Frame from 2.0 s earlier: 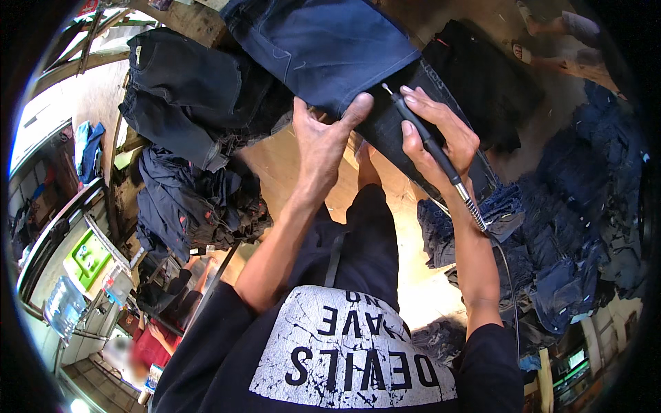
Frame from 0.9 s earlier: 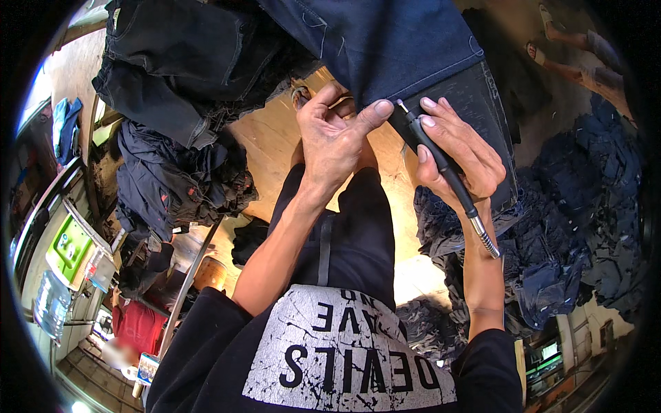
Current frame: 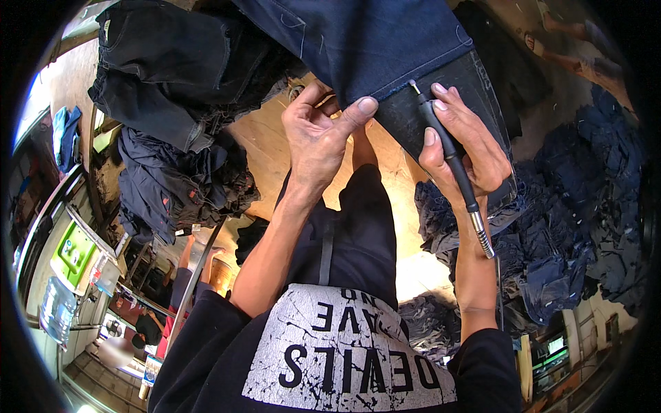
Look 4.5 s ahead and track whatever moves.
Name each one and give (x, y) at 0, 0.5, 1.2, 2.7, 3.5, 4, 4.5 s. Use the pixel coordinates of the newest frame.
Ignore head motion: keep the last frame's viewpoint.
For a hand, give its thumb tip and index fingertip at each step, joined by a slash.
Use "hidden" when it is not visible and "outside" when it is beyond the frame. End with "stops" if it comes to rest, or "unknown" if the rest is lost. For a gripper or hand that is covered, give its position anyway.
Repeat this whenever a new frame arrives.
black corded rotary grinding pen: (450, 155) (493, 141) (445, 164) (462, 148) (476, 140) (543, 179) (507, 143)
dark blue denim shorts: (367, 39) (363, 32) (367, 39) (367, 45) (368, 48) (353, 4) (429, 62)
left hand: (375, 105)/(355, 82) (365, 113)/(348, 113) (367, 104)/(361, 93) (359, 105)/(359, 105) (367, 102)/(365, 88) outside (409, 0)/(405, 15)
right hand: (429, 128)/(435, 103) (474, 113)/(481, 89) (422, 138)/(422, 116) (442, 127)/(449, 99) (460, 119)/(468, 93) (555, 133)/(547, 103) (510, 138)/(530, 128)

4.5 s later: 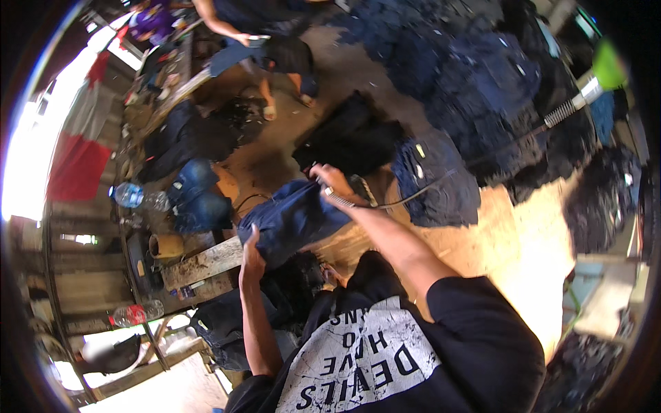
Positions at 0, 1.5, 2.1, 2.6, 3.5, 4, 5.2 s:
black corded rotary grinding pen: (324, 186) (434, 232) (450, 180) (309, 259) (293, 229) stops
dark blue denim shorts: (289, 219) (243, 321) stops
dark blue denim shorts with white label: (439, 184) (423, 184) (428, 164) (316, 214) (293, 215) stops
left hand: (258, 225)/(268, 224) (336, 300)/(329, 286) (404, 159)/(405, 143) (254, 227)/(260, 209) (280, 239)/(257, 234) (276, 241)/(256, 238) (274, 237)/(254, 237)
right hand: (323, 183)/(313, 175) (415, 224)/(421, 214) (435, 177)/(440, 162) (295, 270)/(289, 255) (283, 232)/(272, 227) stops

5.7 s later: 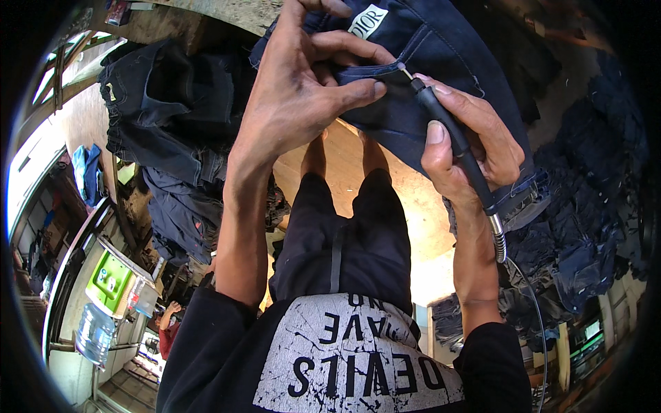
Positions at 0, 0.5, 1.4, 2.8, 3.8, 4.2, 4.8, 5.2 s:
black corded rotary grinding pen: (460, 148) (464, 145) (473, 139) (514, 186) (522, 161) (474, 219) stops
dark blue denim shorts with white label: (434, 64) (439, 64) (440, 66) (405, 57) (364, 86) (378, 93) (385, 103) (385, 105)
left hand: (388, 86)/(346, 15) (383, 80)/(344, 17) (382, 89)/(356, 17) (388, 14)/outside (424, 160)/(401, 133) (417, 157)/(406, 147) stops
right hand: (432, 122)/(436, 84) (439, 118)/(446, 81) (450, 108)/(458, 74) (522, 153)/(517, 108) (506, 125)/(513, 101) (460, 194)/(461, 176) (455, 193)/(455, 179) (462, 191)/(462, 174)

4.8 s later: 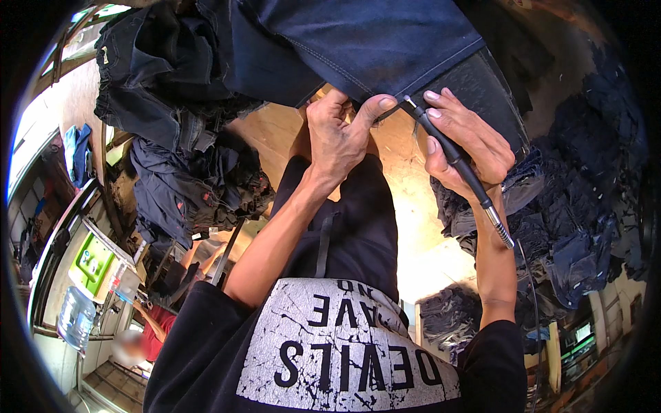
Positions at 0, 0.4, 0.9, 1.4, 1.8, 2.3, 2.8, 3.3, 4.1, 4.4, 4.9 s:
black corded rotary grinding pen: (455, 160) (460, 157) (466, 152) (470, 148) (474, 148) (484, 148) (472, 152) (478, 149) (485, 145) (488, 144) (501, 135)
dark blue denim shorts with white label: (356, 46) (357, 48) (358, 48) (359, 45) (361, 44) (365, 44) (367, 42) (365, 44) (365, 45) (365, 44) (384, 40)
left hand: (388, 102)/(378, 92) (387, 103)/(377, 92) (384, 103)/(375, 92) (387, 103)/(375, 94) (375, 102)/(373, 92) (381, 91)/(372, 81) (370, 89)/(376, 85) (368, 91)/(376, 95) (377, 90)/(381, 92) (393, 88)/(393, 83) (401, 91)/(401, 68)
right hand: (434, 132)/(432, 111) (442, 128)/(439, 105) (445, 125)/(446, 99) (451, 121)/(453, 96) (454, 118)/(456, 93) (468, 124)/(466, 99) (449, 130)/(448, 104) (462, 124)/(459, 98) (467, 122)/(468, 95) (469, 121)/(473, 93) (494, 119)/(503, 89)

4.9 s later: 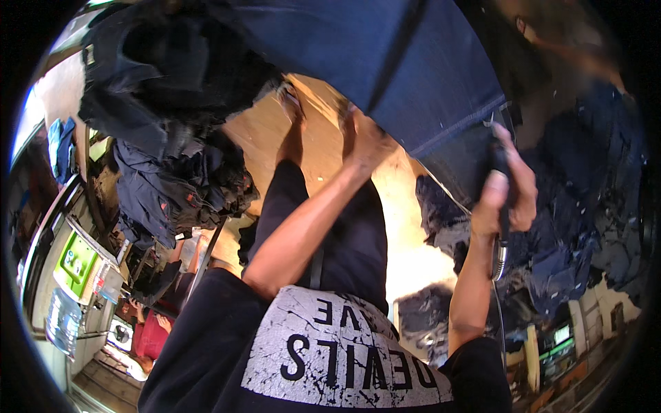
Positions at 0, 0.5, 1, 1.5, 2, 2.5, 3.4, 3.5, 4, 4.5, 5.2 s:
black corded rotary grinding pen: (501, 186) (498, 127) (531, 227) (447, 158) (416, 85) (378, 104) (387, 96) (388, 95) (400, 76) (394, 81) (396, 68)
dark blue denim shorts with white label: (393, 62) outside (484, 153) (384, 19) outside outside outside outside outside stops
left hand: (404, 119)/(406, 92) outside (429, 106)/(412, 81) outside (331, 47)/(286, 8) (312, 62)/(257, 7) (316, 61)/(246, 13) (316, 61)/(246, 14) (320, 61)/(250, 17) (320, 60)/(245, 19) (317, 68)/(255, 21)
right hand: (496, 169)/(511, 141) (471, 76)/(501, 69) (547, 198)/(551, 194) (410, 136)/(429, 125) (364, 50)/(371, 19) (345, 71)/(329, 40) (344, 67)/(338, 35) (344, 65)/(339, 32) (355, 51)/(357, 21) (351, 59)/(343, 21) (359, 44)/(355, 8)

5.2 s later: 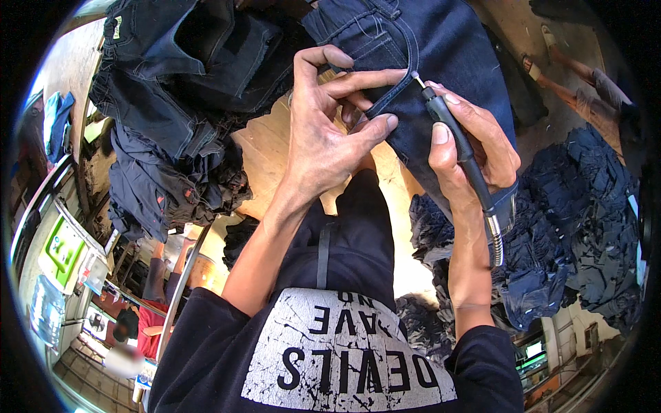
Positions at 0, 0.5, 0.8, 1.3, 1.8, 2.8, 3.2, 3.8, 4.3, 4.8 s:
black corded rotary grinding pen: (466, 155) (467, 147) (466, 144) (503, 198) (499, 203) (465, 242) (471, 235) (492, 231) (467, 242) (467, 241)
dark blue denim shorts with white label: (439, 70) (435, 66) (434, 68) (429, 64) (417, 78) (432, 127) (430, 121) (426, 108) (431, 119) (430, 118)
left hand: (393, 123)/(351, 63) (395, 125)/(359, 69) (396, 121)/(362, 69) (361, 3)/outside (466, 186)/(435, 138) (434, 196)/(421, 176) (433, 190)/(417, 164) (423, 168)/(417, 163) (426, 158)/(425, 153) (425, 157)/(422, 153)
right hand: (441, 122)/(450, 95) (440, 120)/(452, 91) (438, 117)/(456, 91) (498, 158)/(511, 136) (491, 176)/(502, 160) (455, 221)/(463, 211) (461, 213)/(471, 198) (479, 209)/(491, 194) (458, 225)/(462, 212) (456, 223)/(463, 211)

